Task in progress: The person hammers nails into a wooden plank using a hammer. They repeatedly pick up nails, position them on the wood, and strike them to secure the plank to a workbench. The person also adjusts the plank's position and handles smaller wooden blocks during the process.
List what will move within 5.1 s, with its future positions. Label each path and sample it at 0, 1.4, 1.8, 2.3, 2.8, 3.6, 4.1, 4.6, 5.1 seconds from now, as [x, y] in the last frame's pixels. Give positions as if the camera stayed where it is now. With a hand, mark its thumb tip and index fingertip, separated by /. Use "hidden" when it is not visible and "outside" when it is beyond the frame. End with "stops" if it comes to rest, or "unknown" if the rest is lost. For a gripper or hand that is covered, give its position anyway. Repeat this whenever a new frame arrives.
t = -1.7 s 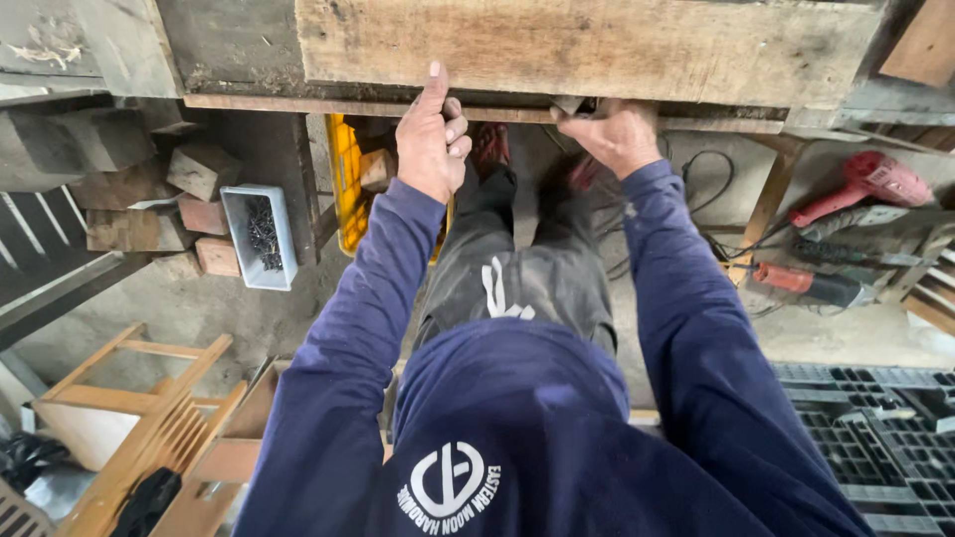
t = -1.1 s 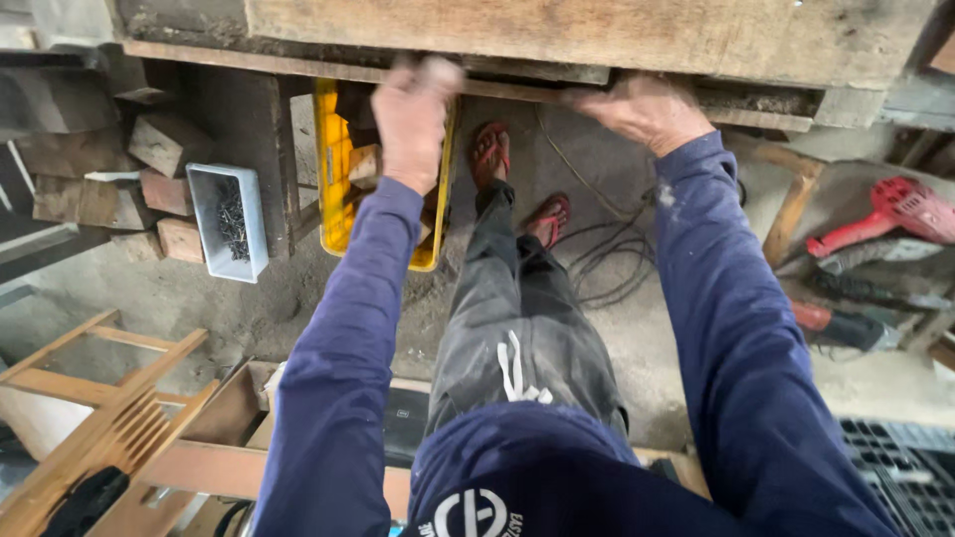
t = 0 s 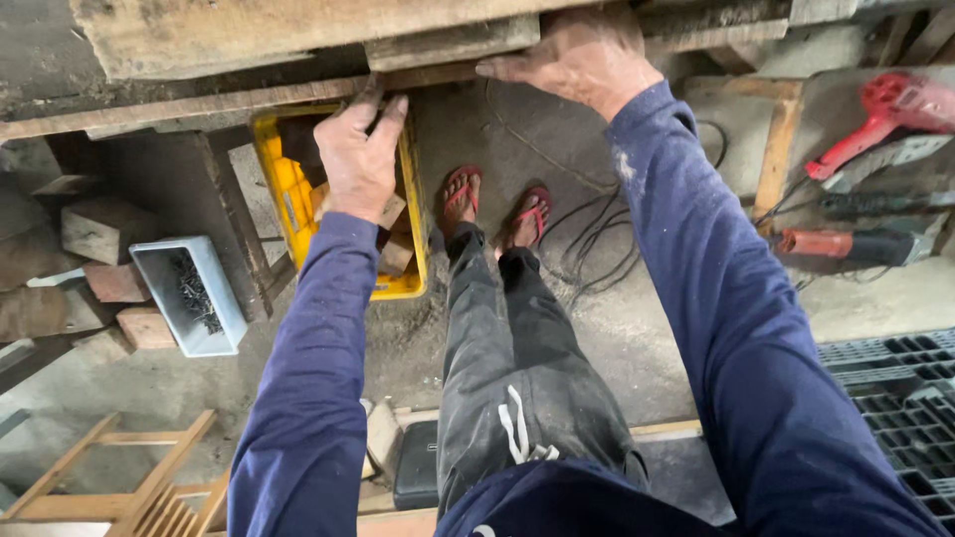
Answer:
wide pale wooden plank: [403, 18] [526, 27] [487, 41] [485, 41] [484, 17] [484, 17] outside outside outside
weathered wooden spacer block: [452, 43] [439, 85] [384, 100] [384, 100] [384, 100] [427, 62] [461, 45] [530, 22] [538, 33]
left hand: [403, 106]/[390, 91] [417, 84]/[411, 82] [333, 57]/[336, 96] [314, 78]/[335, 103] [411, 170]/[421, 163] [408, 55]/[388, 33] [449, 76]/[382, 5] [491, 45]/outside [513, 34]/outside
right hand: [504, 84]/[524, 40] [621, 31]/[645, 48] [618, 36]/[644, 56] [560, 66]/[590, 57] [510, 105]/[527, 42] [522, 38]/[544, 38] [505, 69]/[559, 25] [498, 65]/[553, 4] [514, 64]/[565, 28]

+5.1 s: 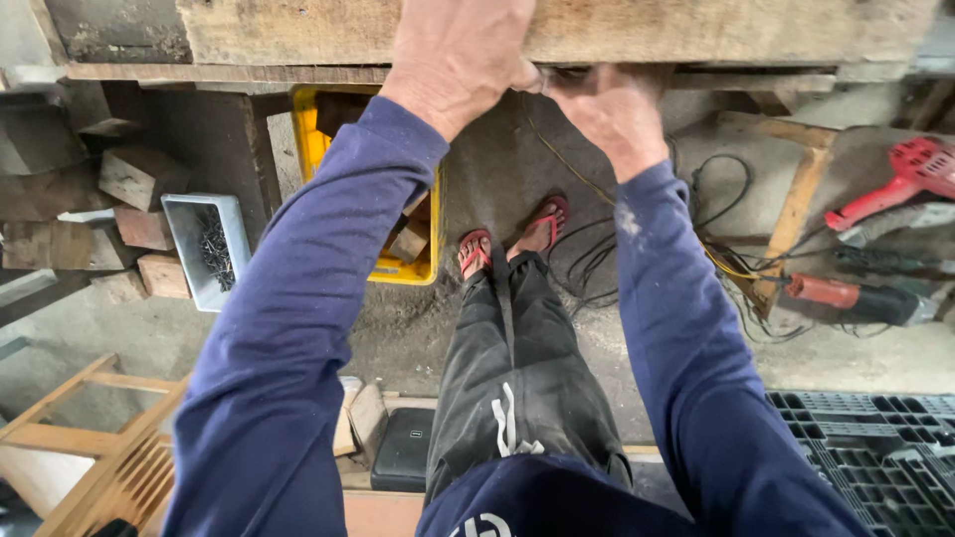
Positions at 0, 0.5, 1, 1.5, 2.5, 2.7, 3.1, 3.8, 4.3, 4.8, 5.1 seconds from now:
wide pale wooden plank: [560, 27] outside outside outside outside outside outside outside outside outside outside
claw hammer with black grip: hidden hidden hidden hidden outside [903, 29] [877, 67] [817, 79] outside hidden [942, 43]
bunch of dark nails: hidden [498, 256] [501, 247] [585, 135] outside outside outside outside outside outside outside
weathered wooden spacer block: [567, 69] [513, 123] [513, 123] [513, 123] hidden hidden hidden hidden hidden hidden hidden
left hand: [544, 68]/[510, 13] [486, 227]/[497, 206] [479, 192]/[504, 187] [590, 90]/[600, 69] outside outside outside outside outside outside outside
right hand: [545, 86]/[599, 54] [535, 268]/[548, 221] [503, 271]/[501, 230] [667, 171]/[675, 137] outside [872, 151]/[861, 134] [821, 200]/[823, 184] [774, 195]/[777, 197] outside outside [891, 175]/[888, 141]

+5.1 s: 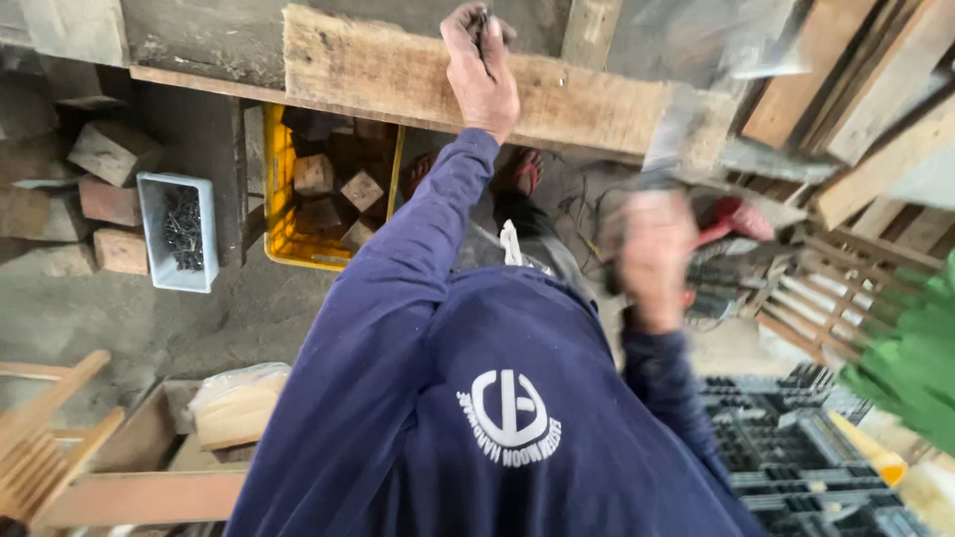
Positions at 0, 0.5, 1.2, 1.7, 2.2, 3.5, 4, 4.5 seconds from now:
wide pale wooden plank: [519, 87] [510, 79] [500, 83] [500, 83] hidden [497, 77] [485, 69] [472, 44]
claw hammer with black grip: [664, 157] [615, 127] [571, 165] [561, 160] [637, 207] [549, 172] outside outside
bunch of dark nails: [480, 27] [473, 23] [433, 69] [455, 76] hidden hidden hidden hidden
left hand: [489, 30]/[482, 16] [486, 29]/[482, 28] [457, 68]/[456, 62] [470, 81]/[468, 67] unknown
right hand: [645, 222]/[645, 203] [595, 207]/[597, 209] [557, 225]/[566, 225] [532, 224]/[535, 225] [520, 229]/[521, 224] [511, 209]/[519, 206] [611, 48]/[640, 23] [546, 19]/outside

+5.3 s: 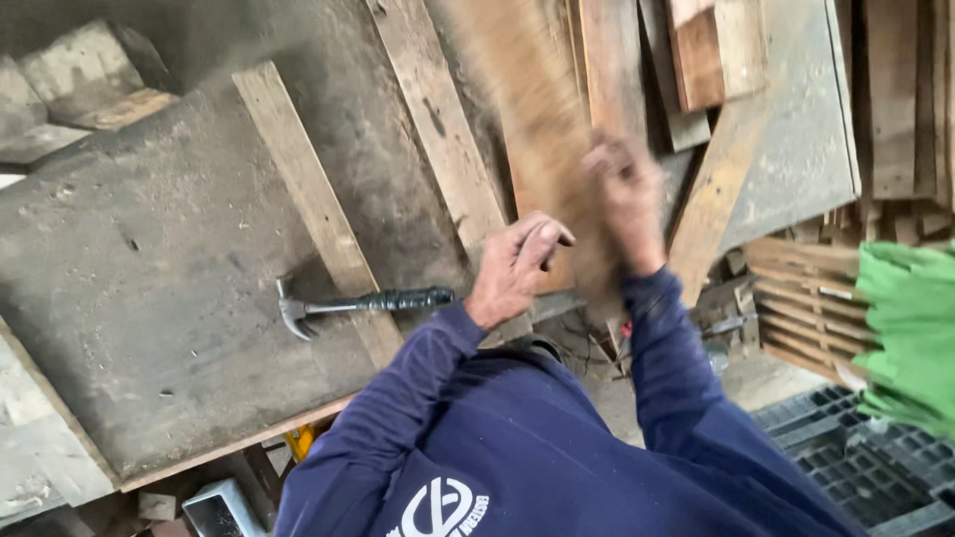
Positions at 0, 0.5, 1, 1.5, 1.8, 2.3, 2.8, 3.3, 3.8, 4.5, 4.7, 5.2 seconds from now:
wide pale wooden plank: [537, 119] [710, 35] [714, 66] [714, 66] [714, 66] hidden hidden hidden hidden hidden hidden hidden
bunch of dark nails: [561, 239] [554, 144] [512, 175] [480, 199] [397, 303] hidden hidden hidden hidden hidden hidden hidden
pale chamfered wooden block: hidden hidden hidden hidden hidden hidden [25, 265] [80, 381] [168, 414] [202, 465] stops
wooden block with dark marks: hidden hidden hidden hidden hidden [16, 161] [16, 186] [75, 295] [164, 360] [267, 487] [296, 482] [324, 466]
left hand: [553, 232]/[566, 245] [551, 143]/[566, 146] [536, 154]/[510, 162] [474, 194]/[489, 206] [396, 293]/[409, 283] [122, 263]/[67, 261] [11, 225]/[15, 231] [90, 368]/[27, 333] [186, 438]/[135, 394] outside/[148, 524] [172, 514]/[173, 501] [273, 508]/[280, 494]
right hand: [595, 160]/[598, 138] outside [590, 95]/[608, 49] [477, 200]/[476, 166] [367, 332]/[343, 326] [145, 261]/[124, 242] [94, 200]/[36, 137] [175, 305]/[91, 263] [252, 384]/[186, 334] [316, 499]/[261, 454] [331, 511]/[287, 461] [424, 425]/[417, 394]

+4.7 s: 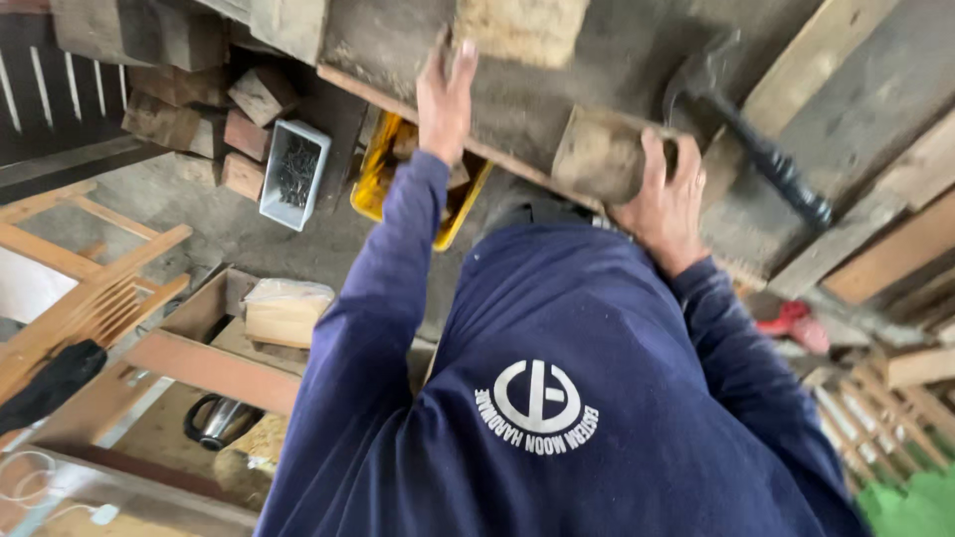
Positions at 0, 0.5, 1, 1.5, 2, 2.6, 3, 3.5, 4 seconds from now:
bunch of dark nails: hidden hidden hidden [588, 169] [561, 179] [534, 189] hidden hidden hidden
pale chamfered wooden block: [519, 25] [519, 25] [519, 25] [519, 25] [519, 25] [519, 25] [519, 25] [680, 121] [745, 223]
wooden block with dark marks: [609, 155] [624, 165] [625, 172] [649, 172] [659, 166] [624, 159] [572, 146] stops
left hand: [468, 53]/[440, 34] [557, 152]/[547, 142] [582, 158]/[574, 147] [620, 164]/[608, 157] [613, 166]/[599, 143] [568, 179]/[561, 165] [452, 37]/[429, 21] [637, 168]/[619, 115] [716, 245]/[691, 232]
right hand: [593, 205]/[645, 133] [736, 225]/[760, 195] [669, 181]/[682, 155] [704, 186]/[697, 176] [696, 200]/[705, 193] [657, 193]/[671, 176] [595, 115]/[619, 75] [730, 157]/[778, 121] [789, 245]/[829, 236]

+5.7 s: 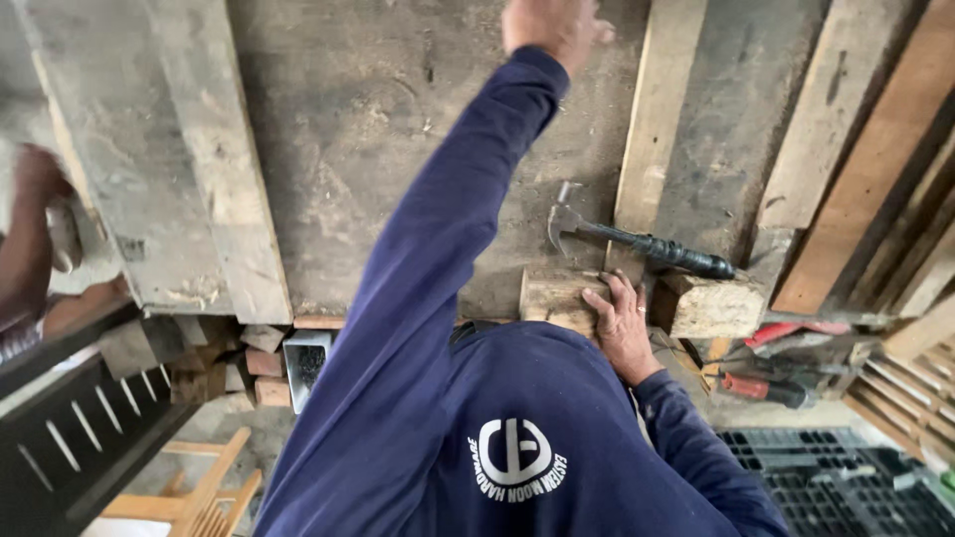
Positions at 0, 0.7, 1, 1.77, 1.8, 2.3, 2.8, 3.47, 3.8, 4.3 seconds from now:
wooden block with dark marks: [564, 298] [550, 303] [548, 298] [545, 301] [545, 299] [573, 303] [594, 307] [600, 289] stops
tan wooden block: hidden [409, 244] [424, 293] [436, 295] [436, 295] [454, 298] [494, 298] [480, 285] stops
reddish-brown wooden plank: [873, 157] [873, 157] [873, 157] [873, 157] [873, 157] [873, 157] [873, 157] [873, 157] [873, 157] [928, 252]
right hand: [588, 322]/[588, 288] [571, 332]/[580, 286] [570, 335]/[572, 284] [571, 335]/[567, 284] [573, 337]/[568, 284] [607, 359]/[649, 311] [609, 340]/[616, 289] [616, 337]/[629, 287] [824, 279]/[863, 256] [853, 257]/[928, 230]

